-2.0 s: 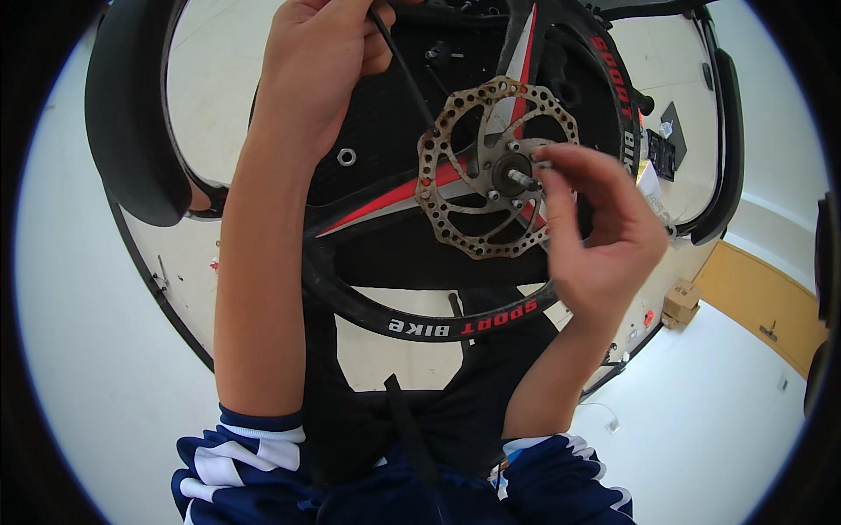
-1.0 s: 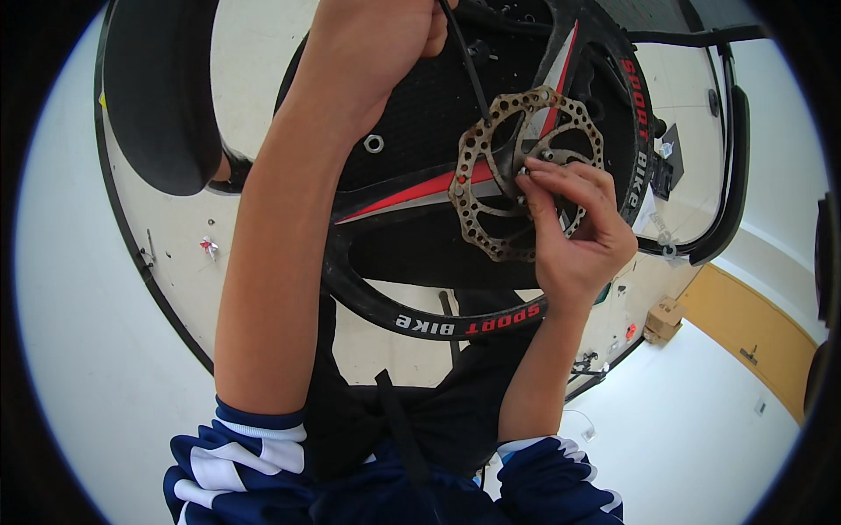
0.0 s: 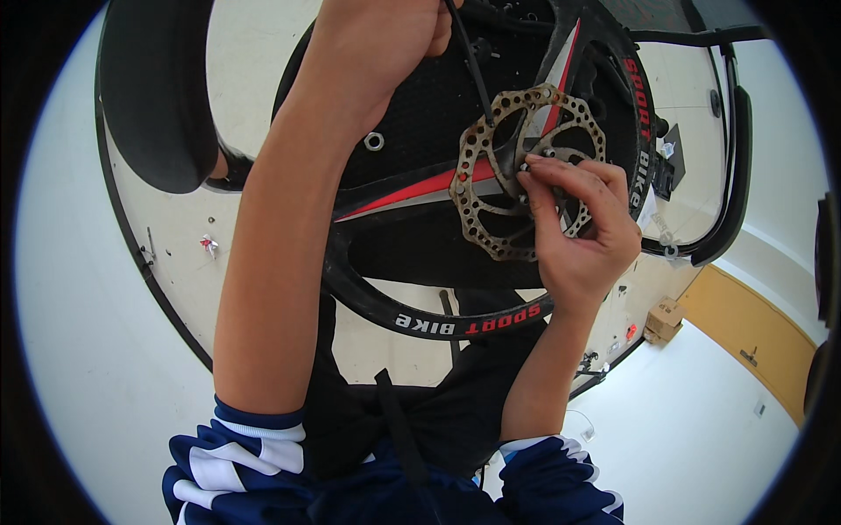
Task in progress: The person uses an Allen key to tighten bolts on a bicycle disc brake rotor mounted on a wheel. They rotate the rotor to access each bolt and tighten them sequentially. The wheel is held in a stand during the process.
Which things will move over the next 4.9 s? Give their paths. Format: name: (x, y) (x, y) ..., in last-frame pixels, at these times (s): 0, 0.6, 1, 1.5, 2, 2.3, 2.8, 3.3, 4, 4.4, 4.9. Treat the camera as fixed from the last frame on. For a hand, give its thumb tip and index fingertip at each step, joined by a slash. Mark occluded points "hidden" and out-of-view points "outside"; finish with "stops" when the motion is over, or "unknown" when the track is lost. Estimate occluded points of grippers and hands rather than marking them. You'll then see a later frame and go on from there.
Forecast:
black Allen key: (471, 61) (471, 62) (472, 63) (468, 65) (564, 118) (595, 114) (639, 110) (651, 165) (641, 142) (629, 117) (633, 118)
right hand: (532, 179)/(537, 166) (522, 180)/(533, 159) (523, 177)/(537, 165) (523, 175)/(538, 170) (566, 172)/(580, 149) (571, 164)/(581, 142) (563, 149)/(574, 132) (569, 160)/(583, 149) (564, 142)/(579, 134) (642, 154)/(619, 152) (617, 152)/(623, 134)

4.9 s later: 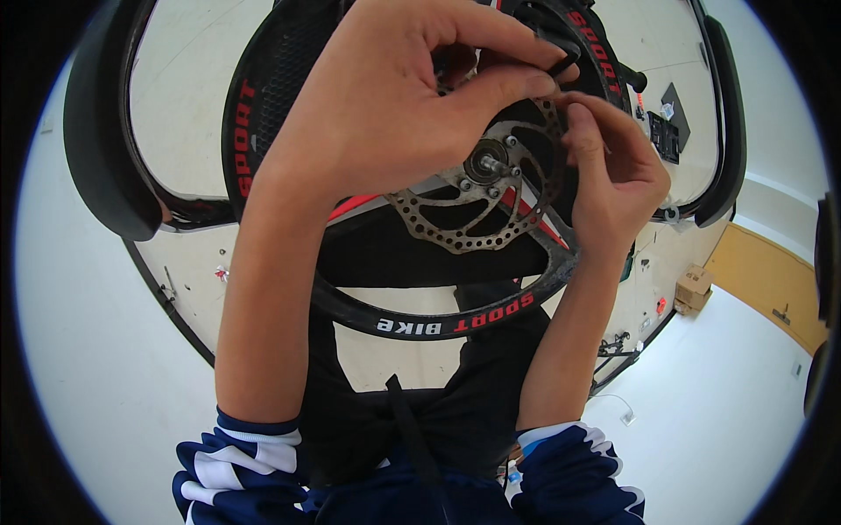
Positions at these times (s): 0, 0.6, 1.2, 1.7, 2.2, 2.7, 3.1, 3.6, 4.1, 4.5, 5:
black Allen key: (559, 67) (582, 96) (581, 82) (580, 108) (576, 119) (595, 63) (630, 98) (544, 147) (611, 133) (577, 126) (616, 141)
black bicycle wheel with disc brake rotor: (463, 157) (463, 157) (463, 157) (463, 157) (450, 150) (464, 127) (466, 143) (473, 149) (468, 151) (465, 154) (461, 155)
left hand: (527, 85)/(550, 68) (531, 105)/(555, 90) (572, 115)/(581, 73) (532, 123)/(555, 106) (542, 123)/(564, 109) (542, 86)/(556, 66) (596, 115)/(600, 91) (490, 62)/(484, 51) (495, 65)/(496, 50) (528, 121)/(539, 106) (545, 148)/(558, 127)
right hand: (568, 114)/(572, 91) (506, 117)/(520, 98) (511, 120)/(520, 95) (620, 125)/(599, 74) (592, 130)/(595, 110) (634, 72)/(632, 50) (660, 71)/(650, 48) (555, 158)/(551, 138) (612, 110)/(603, 91) (626, 92)/(598, 77) (587, 138)/(600, 107)

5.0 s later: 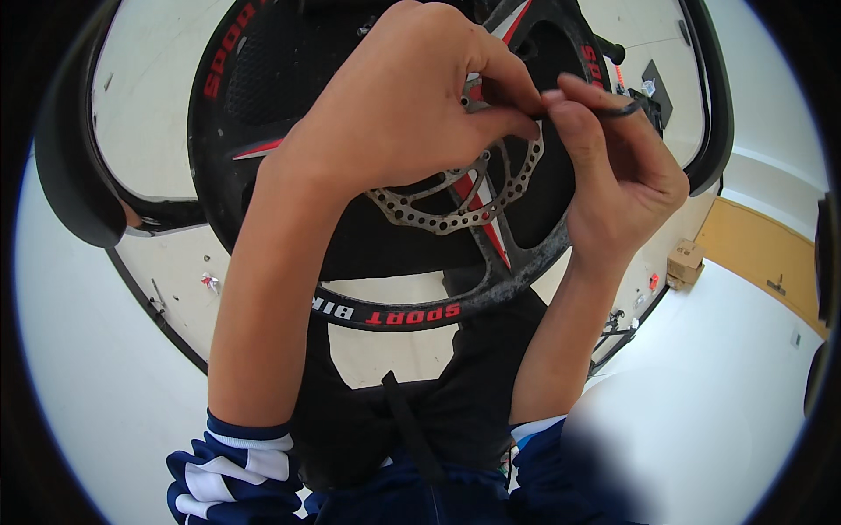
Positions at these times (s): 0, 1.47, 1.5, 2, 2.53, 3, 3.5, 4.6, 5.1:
black Allen key: (591, 113) (580, 106) (580, 104) (651, 92) (507, 127) (506, 125) (500, 134) (606, 97) (565, 157)
left hand: (513, 126)/(526, 103) (506, 121)/(516, 99) (510, 122)/(520, 100) (515, 57)/(515, 28) (459, 42)/(460, 32) (461, 45)/(462, 35) (451, 50)/(441, 56) (475, 47)/(464, 29) (475, 156)/(499, 139)
right hand: (558, 111)/(570, 76) (562, 110)/(591, 91) (559, 108)/(588, 89) (645, 102)/(639, 62) (529, 140)/(509, 119) (537, 132)/(513, 118) (515, 144)/(506, 124) (633, 111)/(593, 134) (528, 156)/(557, 135)

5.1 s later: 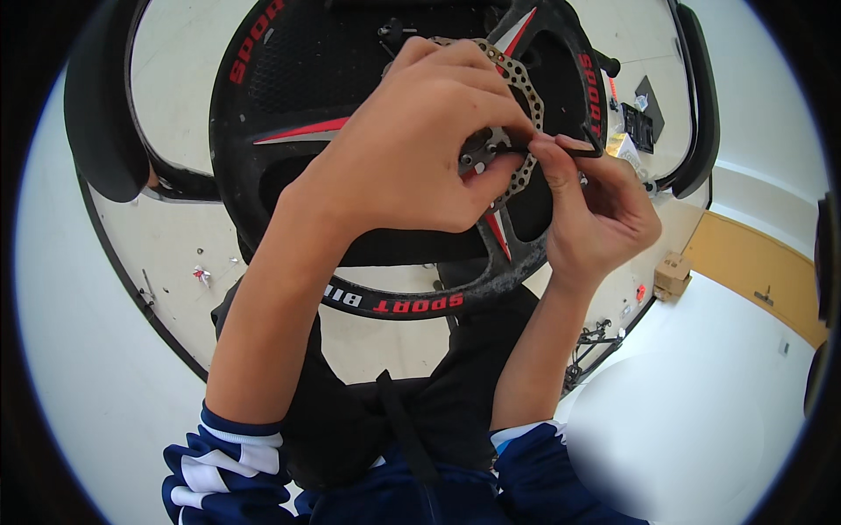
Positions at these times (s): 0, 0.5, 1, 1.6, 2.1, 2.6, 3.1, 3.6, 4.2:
black Allen key: (568, 151) (572, 153) (570, 150) (549, 132) (561, 131) (553, 132) (569, 144) (577, 140) (506, 150)
left hand: (488, 147)/(510, 133) (492, 155)/(508, 135) (498, 146)/(511, 136) (494, 144)/(499, 138) (501, 135)/(512, 125) (502, 142)/(517, 127) (502, 153)/(512, 141) (499, 148)/(513, 129) (460, 47)/(463, 30)
right hand: (535, 149)/(561, 131) (532, 147)/(555, 125) (541, 141)/(565, 140) (575, 127)/(573, 139) (596, 124)/(602, 92) (571, 128)/(598, 88) (546, 146)/(566, 117) (586, 136)/(585, 115) (514, 160)/(505, 137)

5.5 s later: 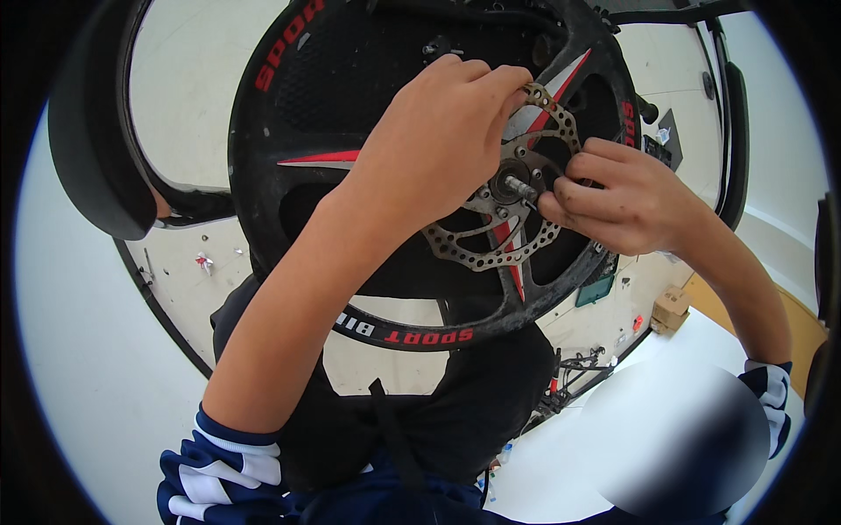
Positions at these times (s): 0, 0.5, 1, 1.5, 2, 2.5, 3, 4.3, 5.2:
black Allen key: (539, 205) (534, 201) (537, 202) (548, 195) (563, 186) (560, 189) (589, 233) (590, 228) (659, 239)
left hand: (513, 97)/(521, 75) (510, 97)/(519, 76) (511, 93)/(517, 78) (477, 96)/(481, 89) (458, 84)/(456, 97) (473, 95)/(455, 84) (512, 208)/(541, 198) (512, 206)/(537, 198) (530, 170)/(551, 152)
right hand: (558, 206)/(556, 195) (564, 199)/(543, 191) (561, 216)/(551, 197) (748, 178)/(722, 156) (677, 177)/(638, 188) (659, 181)/(626, 184) (548, 227)/(585, 215) (559, 220)/(590, 204) (658, 218)/(657, 196)

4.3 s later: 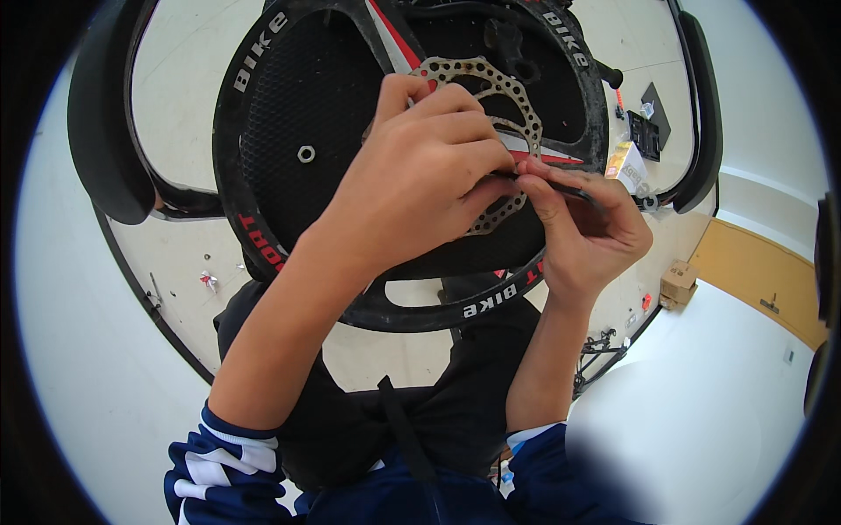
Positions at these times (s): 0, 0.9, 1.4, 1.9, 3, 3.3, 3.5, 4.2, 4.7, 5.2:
black Allen key: (555, 186) (624, 184) (507, 170) (500, 171) (627, 113) (502, 173) (504, 170) (554, 136) (542, 144) (528, 157)
left hand: (479, 178)/(499, 166) (483, 138)/(501, 118) (449, 82)/(449, 47) (460, 88)/(454, 56) (427, 85)/(412, 75) (412, 108)/(387, 94) (426, 95)/(400, 67) (486, 147)/(506, 133) (475, 153)/(495, 142) (485, 172)/(502, 150)
right hand: (522, 182)/(549, 162) (618, 163)/(612, 142) (516, 180)/(508, 161) (521, 179)/(503, 162) (618, 126)/(607, 127) (513, 176)/(512, 169) (509, 173)/(510, 163) (615, 108)/(580, 87) (604, 119)/(576, 96) (567, 140)/(561, 115)

